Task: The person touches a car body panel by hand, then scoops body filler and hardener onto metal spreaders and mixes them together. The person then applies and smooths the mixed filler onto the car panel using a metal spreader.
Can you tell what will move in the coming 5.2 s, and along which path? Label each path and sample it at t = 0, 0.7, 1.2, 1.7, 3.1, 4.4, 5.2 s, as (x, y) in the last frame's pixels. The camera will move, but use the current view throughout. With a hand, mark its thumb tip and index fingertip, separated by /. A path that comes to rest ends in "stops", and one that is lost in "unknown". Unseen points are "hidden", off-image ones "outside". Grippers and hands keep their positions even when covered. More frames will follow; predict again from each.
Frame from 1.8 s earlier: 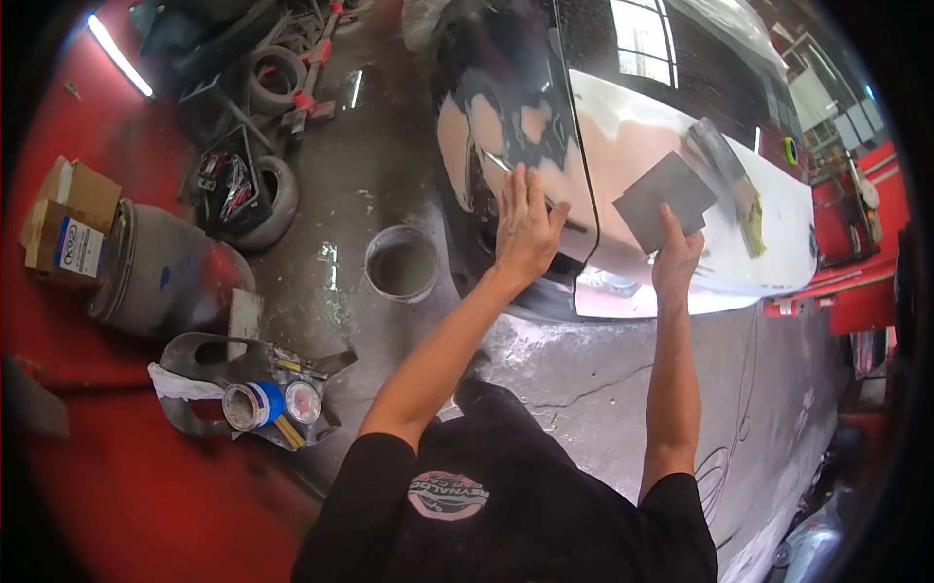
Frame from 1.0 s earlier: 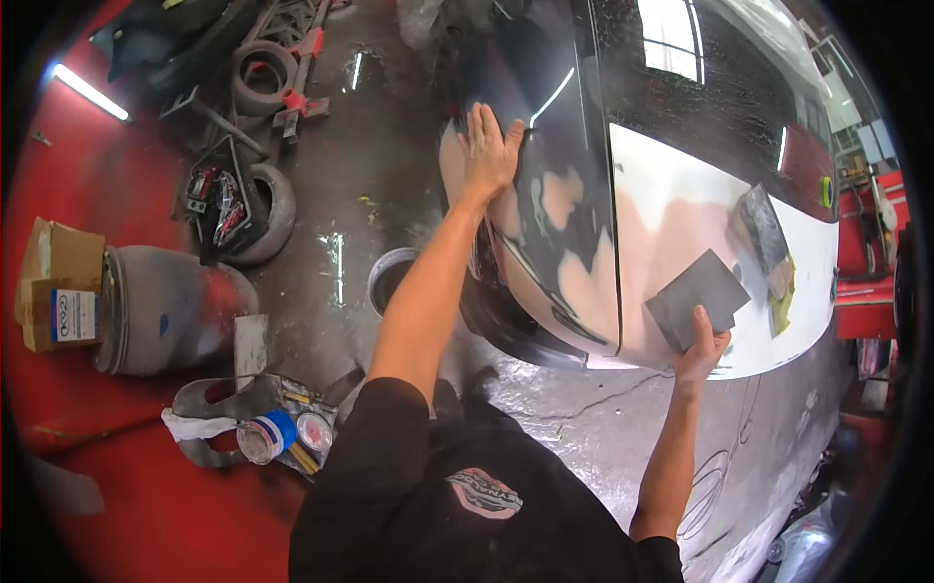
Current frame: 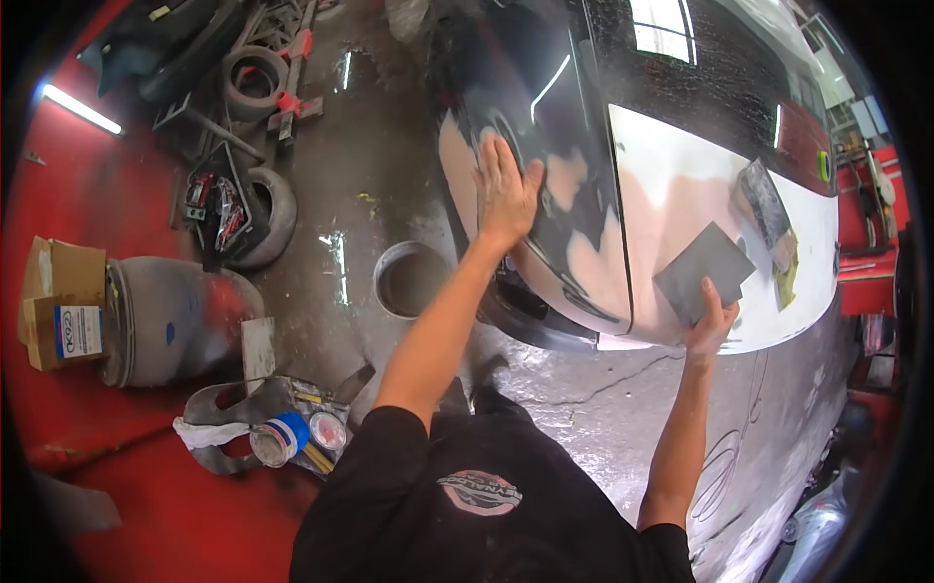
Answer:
left hand: (541, 166)/(494, 140) (542, 167)/(495, 138) (541, 171)/(496, 144) (512, 101)/(473, 90) (594, 257)/(541, 216) (519, 121)/(480, 103) (505, 87)/(472, 77)

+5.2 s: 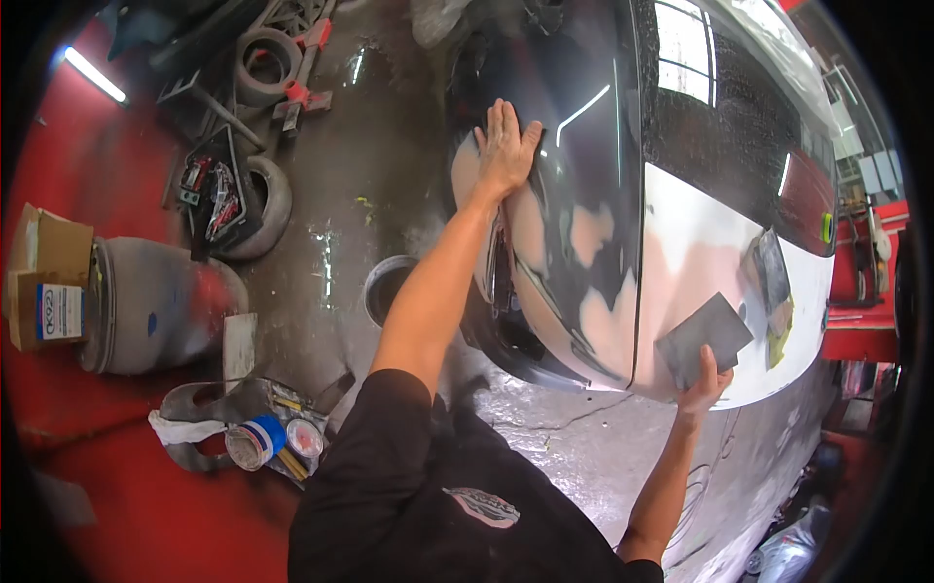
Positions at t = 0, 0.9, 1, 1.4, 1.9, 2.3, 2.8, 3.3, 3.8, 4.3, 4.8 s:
square metal spreader: (699, 345) (698, 345) (699, 343) (699, 343) (699, 344) (697, 344) (698, 343) (697, 342) (541, 442) (407, 475) (328, 524)
square metal spreader: (711, 334) (711, 333) (712, 332) (712, 333) (712, 333) (710, 333) (711, 333) (711, 331) (554, 438) (434, 479) (331, 489)
left hand: (539, 123)/(503, 104) (546, 147)/(508, 121) (553, 170)/(513, 138) (574, 272)/(535, 221) (552, 168)/(510, 140) (561, 206)/(518, 168) (556, 181)/(513, 149) (598, 382)/(577, 327) (493, 460)/(497, 427) (388, 465)/(401, 449) (311, 515)/(325, 502)
right hand: (707, 348)/(711, 332) (706, 348)/(710, 332) (706, 348)/(710, 331) (707, 345)/(709, 331) (707, 346)/(709, 333) (706, 346)/(709, 333) (706, 346)/(709, 331) (703, 345)/(706, 327) (557, 464)/(560, 445) (443, 487)/(444, 478) (353, 508)/(335, 499)

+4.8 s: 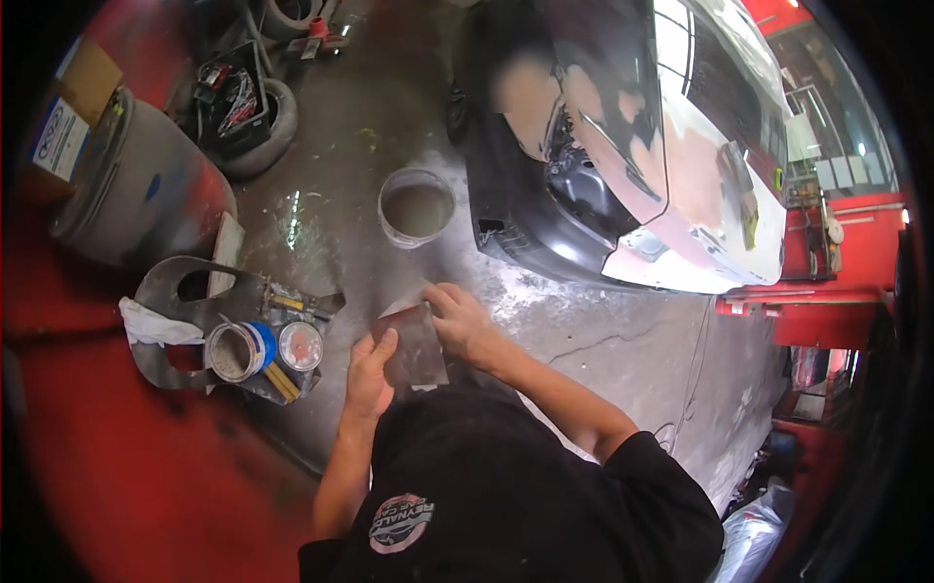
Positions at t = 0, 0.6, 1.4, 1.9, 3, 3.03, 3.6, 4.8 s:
square metal spreader: (410, 347) (356, 373) (353, 349) (311, 407) (243, 421) (239, 414) (232, 385) (228, 386)
square metal spreader: (413, 302) (355, 318) (368, 291) (308, 361) (233, 411) (231, 406) hidden hidden
left hand: (392, 331)/(408, 316) (330, 361)/(347, 344) (328, 340)/(335, 322) (280, 406)/(291, 374) (243, 419)/(248, 419) (242, 414)/(248, 415) (236, 379)/(236, 381) (233, 379)/(230, 377)
right hand: (436, 330)/(419, 313) (386, 344)/(370, 333) (383, 285)/(376, 271) (325, 374)/(326, 354) (223, 343)/(221, 334) (223, 343)/(222, 335) (233, 346)/(231, 342) (229, 331)/(234, 333)

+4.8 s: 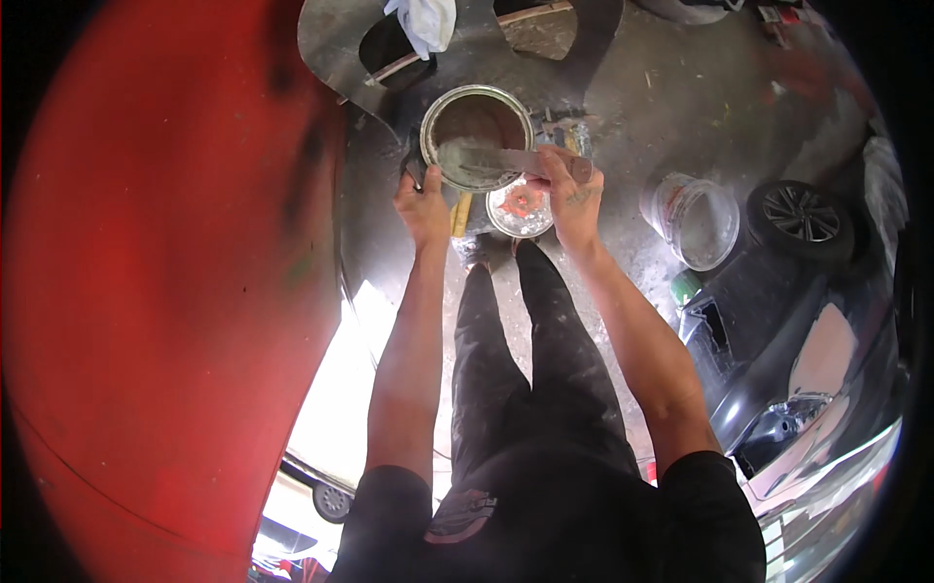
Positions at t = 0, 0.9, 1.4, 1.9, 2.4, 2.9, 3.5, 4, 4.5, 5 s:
square metal spreader: (413, 165) (395, 216) (405, 230) (395, 215) (395, 218) (400, 214) (463, 307) (462, 312) (454, 309) (455, 321)
square metal spreader: hidden (361, 175) (373, 177) (424, 185) (426, 186) (401, 176) (476, 254) (577, 284) (509, 340) (534, 235)
long mixing stick: (518, 162) (619, 179) (579, 245) (492, 316) (496, 337) (556, 293) (535, 116) stops
left hand: (435, 169)/(429, 159) (362, 212)/(380, 198) (357, 218)/(381, 198) (363, 211)/(372, 202) (366, 210)/(381, 199) (359, 209)/(382, 186) (418, 287)/(452, 259) (429, 308)/(455, 276) (455, 309)/(455, 284) (438, 312)/(447, 298)
right hand: (547, 152)/(536, 150) (731, 226)/(710, 201) (709, 319)/(688, 275) (550, 430)/(534, 408) (566, 473)/(553, 457) (628, 471)/(631, 433) (486, 295)/(485, 257) (607, 279)/(593, 274) (522, 330)/(513, 320) (536, 263)/(538, 238)

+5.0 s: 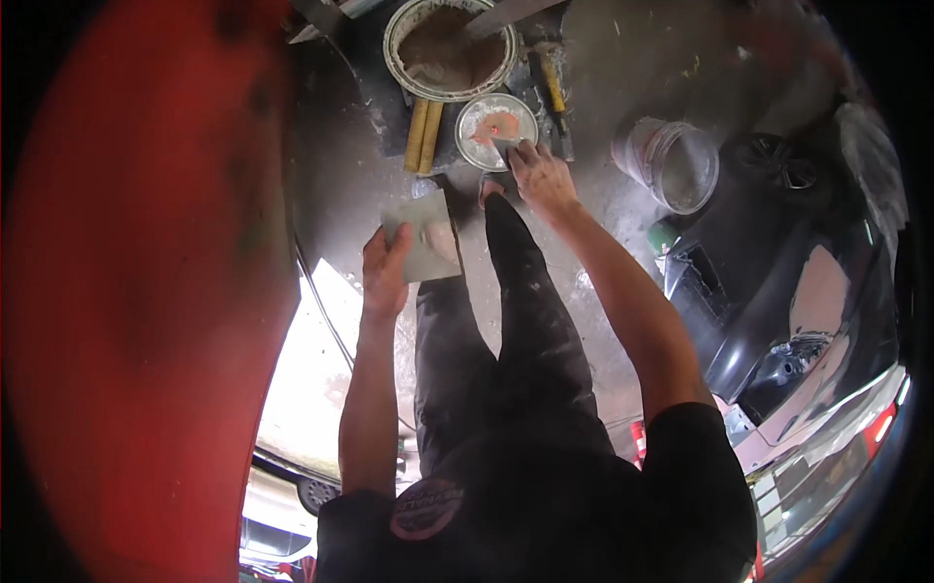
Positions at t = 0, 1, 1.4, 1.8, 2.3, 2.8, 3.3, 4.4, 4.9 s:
square metal spreader: (423, 238) (470, 240) (473, 245) (452, 253) (446, 255) (431, 239) (628, 349) (646, 536) (650, 553)
square metal spreader: (508, 152) (480, 171) (525, 153) (498, 142) (495, 143) (503, 160) (691, 423) (618, 549) (614, 526)
left hand: (403, 225)/(413, 213) (450, 213)/(472, 200) (456, 223)/(478, 214) (430, 234)/(449, 224) (424, 237)/(444, 227) (402, 227)/(416, 210) (639, 329)/(659, 275) (661, 538)/(650, 534) (661, 555)/(661, 548)
right hand: (511, 182)/(512, 154) (516, 206)/(503, 175) (518, 173)/(518, 152) (502, 174)/(504, 138) (506, 170)/(498, 142) (510, 176)/(507, 153) (671, 441)/(699, 444) (605, 550)/(617, 554) (603, 528)/(618, 529)

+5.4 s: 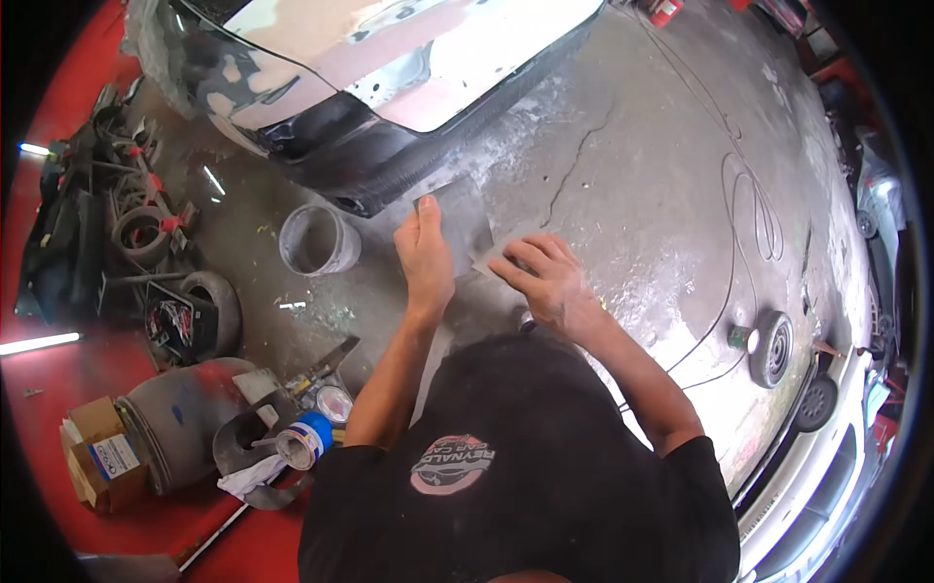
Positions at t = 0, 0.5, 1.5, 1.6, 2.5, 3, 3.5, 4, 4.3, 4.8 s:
square metal spreader: (457, 227) (483, 249) (547, 271) (549, 283) (529, 262) (557, 282) (545, 267) (568, 280) (564, 281) (558, 289)
square metal spreader: (496, 262) (539, 239) (618, 311) (598, 283) (587, 307) (593, 285) (603, 299) (614, 279) (683, 258) (625, 298)
left hand: (422, 197)/(441, 228) (448, 224)/(472, 218) (512, 245)/(533, 241) (522, 261)/(541, 253) (490, 250)/(519, 257) (528, 268)/(544, 249) (510, 250)/(533, 249) (544, 263)/(563, 251) (540, 259)/(554, 248) (543, 267)/(556, 262)
right hand: (527, 283)/(500, 264) (558, 278)/(526, 254) (642, 323)/(630, 305) (620, 310)/(600, 297) (622, 315)/(601, 306) (623, 289)/(604, 273) (618, 321)/(594, 310) (638, 305)/(621, 293) (682, 282)/(679, 268) (639, 321)/(619, 312)

